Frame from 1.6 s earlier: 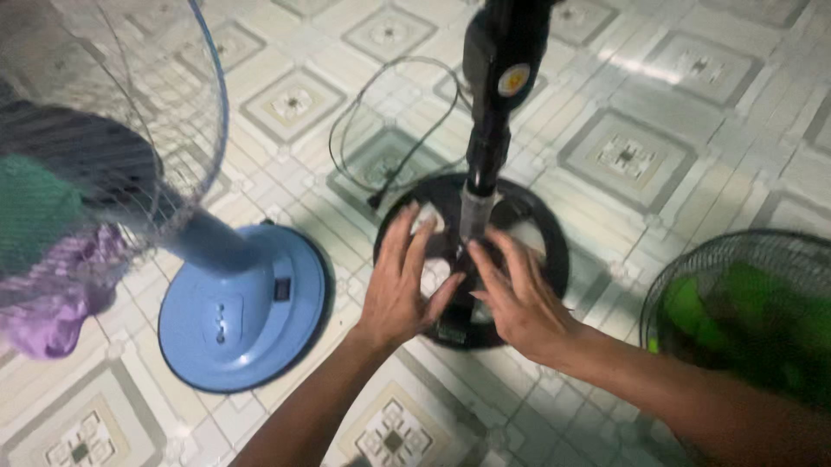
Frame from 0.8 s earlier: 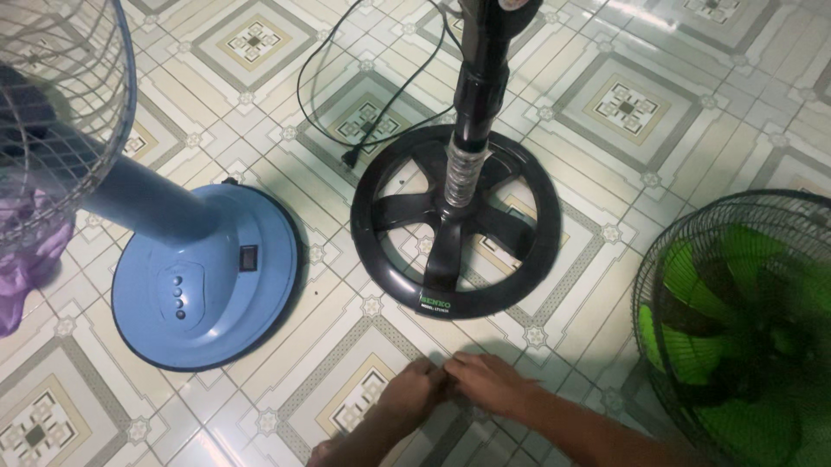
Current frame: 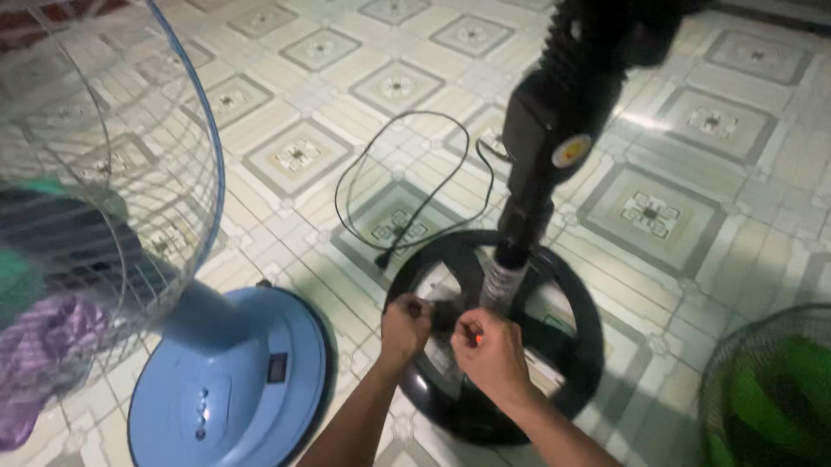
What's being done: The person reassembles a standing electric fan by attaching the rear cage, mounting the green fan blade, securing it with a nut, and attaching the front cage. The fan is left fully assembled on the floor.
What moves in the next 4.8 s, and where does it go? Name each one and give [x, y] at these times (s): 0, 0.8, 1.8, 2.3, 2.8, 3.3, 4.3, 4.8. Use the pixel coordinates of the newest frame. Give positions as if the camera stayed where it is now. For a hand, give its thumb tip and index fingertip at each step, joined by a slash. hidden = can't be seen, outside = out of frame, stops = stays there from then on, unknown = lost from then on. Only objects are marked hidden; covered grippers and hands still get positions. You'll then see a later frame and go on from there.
orange screwdriver: [478, 339] [485, 329] [554, 258] [668, 221] [699, 204] [818, 102] outside [742, 99]
small silver screw: hidden hidden [489, 220] [599, 146] [636, 79] [634, 39] outside outside
left hand: [428, 303]/[426, 306] [438, 274]/[430, 265] [475, 202]/[514, 175] [586, 143]/[599, 166] [628, 81]/[613, 110] [554, 41]/[588, 16] outside outside
right hand: [457, 330]/[462, 328] [465, 316]/[469, 313] [501, 238]/[504, 219] [616, 150]/[604, 141] [675, 81]/[639, 80] outside outside [729, 135]/outside

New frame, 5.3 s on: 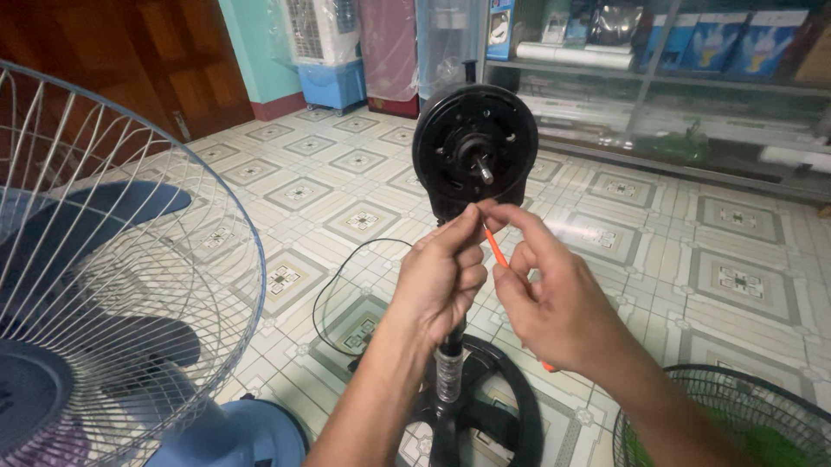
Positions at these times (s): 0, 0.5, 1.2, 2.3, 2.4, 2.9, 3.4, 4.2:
orange screwdriver: [509, 275] [506, 269] [503, 254] [517, 260] [518, 264] [511, 241] stops
small silver screw: [479, 211] [479, 211] [484, 189] [484, 197] [485, 197] [486, 198] hidden hidden
left hand: [471, 204]/[497, 206] [469, 215]/[489, 218] [478, 206]/[498, 216] [480, 206]/[496, 213] [480, 205]/[496, 214] [486, 210]/[502, 212] stops
right hand: [499, 273]/[489, 212] [501, 269]/[486, 213] [489, 231]/[489, 194] [488, 304]/[520, 242] [507, 292]/[511, 248] [519, 287]/[520, 251] [513, 293]/[511, 247] [511, 291]/[519, 242]

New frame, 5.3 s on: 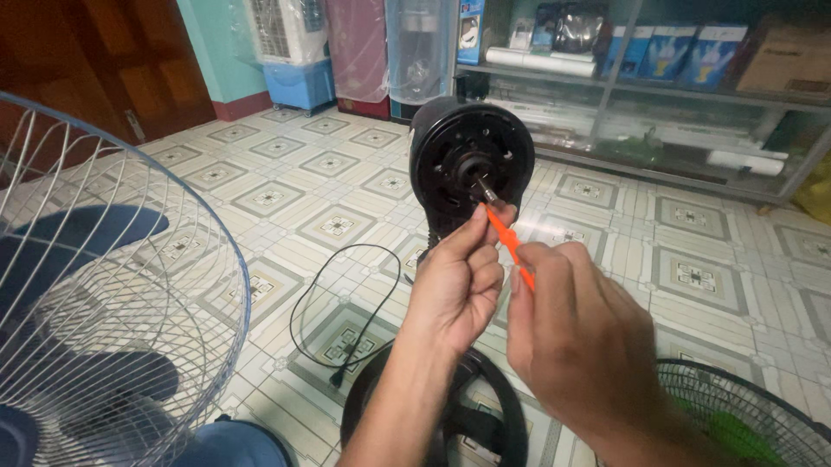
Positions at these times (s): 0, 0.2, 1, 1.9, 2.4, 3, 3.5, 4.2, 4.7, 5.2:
orange screwdriver: [512, 244] [515, 246] [513, 246] [516, 247] [527, 254] [524, 250] [526, 244] [528, 241] [514, 236] [534, 271]
left hand: [476, 209]/[503, 211] [475, 212]/[497, 213] [478, 206]/[504, 213] [485, 207]/[502, 218] [485, 224]/[506, 223] [486, 208]/[508, 226] [492, 225]/[512, 223] [456, 217]/[433, 202] [452, 217]/[435, 206] [436, 221]/[427, 218]
right hand: [516, 284]/[527, 257] [519, 290]/[527, 269] [515, 280]/[527, 265] [515, 288]/[537, 267] [505, 288]/[555, 280] [514, 285]/[553, 282] [514, 278]/[544, 250] [518, 278]/[557, 258] [517, 281]/[541, 266] [541, 304]/[554, 276]

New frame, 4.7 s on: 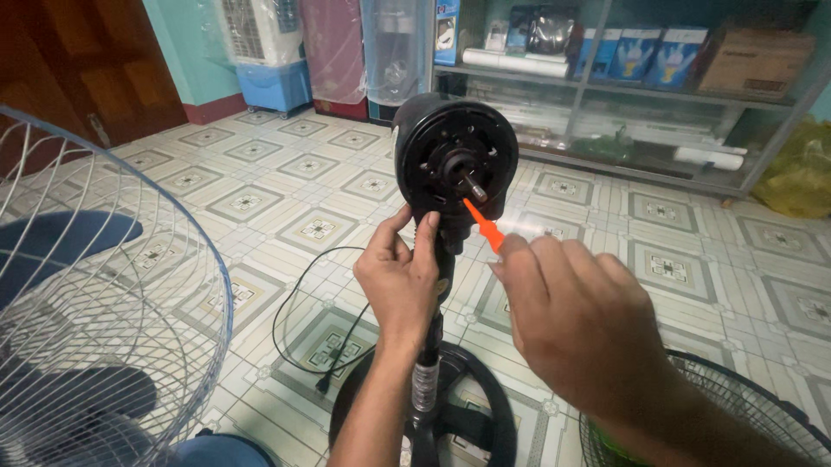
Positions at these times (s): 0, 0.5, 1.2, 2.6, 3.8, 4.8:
orange screwdriver: [492, 235] [513, 269] [559, 288] [542, 300] [520, 295] [508, 214]
small silver screw: hidden hidden [487, 287] [469, 228] [463, 229] [454, 161]
left hand: [431, 218]/[413, 207] [415, 222]/[405, 220] [406, 235]/[503, 236] [445, 219]/[483, 224] [445, 218]/[477, 230] [429, 165]/[407, 124]
right hand: [496, 280]/[519, 264] [521, 302]/[532, 273] [516, 301]/[512, 275] [549, 326]/[547, 308] [504, 306]/[487, 233] [480, 202]/[459, 167]

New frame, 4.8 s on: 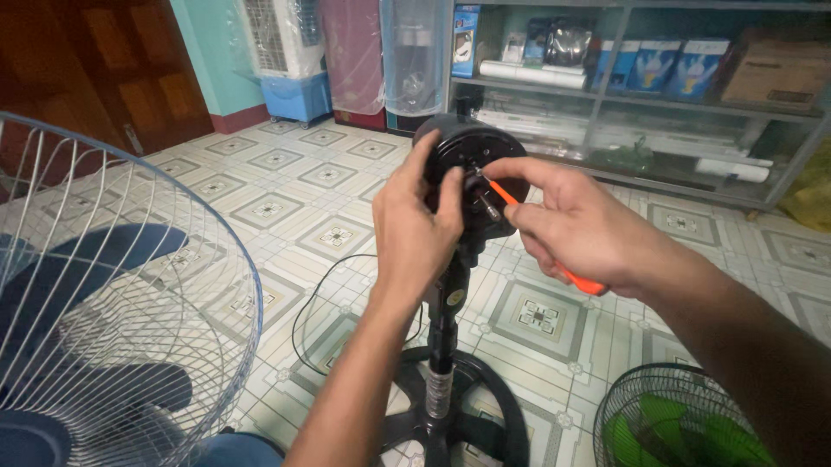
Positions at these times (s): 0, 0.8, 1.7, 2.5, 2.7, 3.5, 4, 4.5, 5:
orange screwdriver: [530, 222] [532, 230] [518, 189] [500, 181] [511, 180] [516, 187] [516, 181] [513, 182] [505, 189]
small silver screw: [478, 170] [481, 169] [480, 162] [476, 161] stops
left hand: [454, 174]/[433, 135] [475, 170]/[447, 136] [472, 165]/[445, 127] [470, 164]/[439, 130] stops
right hand: [502, 209]/[482, 176] [504, 201]/[488, 176] [523, 210]/[523, 194] [498, 231]/[533, 211] [527, 212]/[554, 187] [528, 226]/[569, 216] [528, 227]/[563, 210] [528, 225]/[565, 219] [518, 239]/[510, 192]

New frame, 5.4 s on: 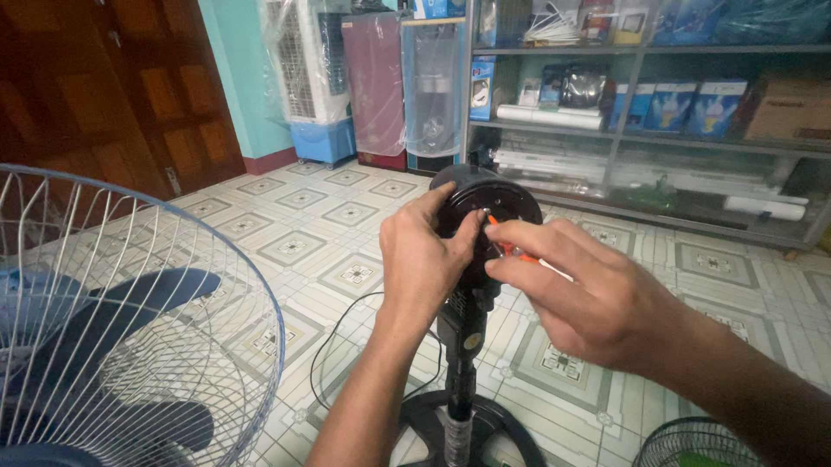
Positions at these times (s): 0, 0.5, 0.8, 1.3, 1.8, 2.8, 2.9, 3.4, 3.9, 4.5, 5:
orange screwdriver: [514, 250] [499, 224] [510, 251] [525, 246] [498, 242] [513, 242] [527, 242] [516, 245] [524, 246] [602, 254] [535, 348]
small silver screw: hidden hidden hidden hidden hidden hidden hidden hidden hidden [443, 319] [483, 334]
left hand: [479, 211]/[451, 182] [476, 213]/[448, 184] [476, 211]/[448, 180] [475, 215]/[449, 184] [479, 213]/[449, 182] [470, 212]/[446, 181] [467, 218]/[444, 187] [469, 219]/[445, 188] [468, 219]/[444, 188] [379, 286]/[446, 278] [394, 292]/[490, 280]
right hand: [534, 291]/[503, 270] [533, 278]/[514, 261] [506, 293]/[509, 247] [525, 277]/[513, 251] [498, 312]/[485, 283] [520, 291]/[546, 275] [521, 279]/[556, 258] [523, 284]/[549, 227] [516, 273]/[567, 291] [613, 259]/[655, 252] [512, 351]/[490, 327]

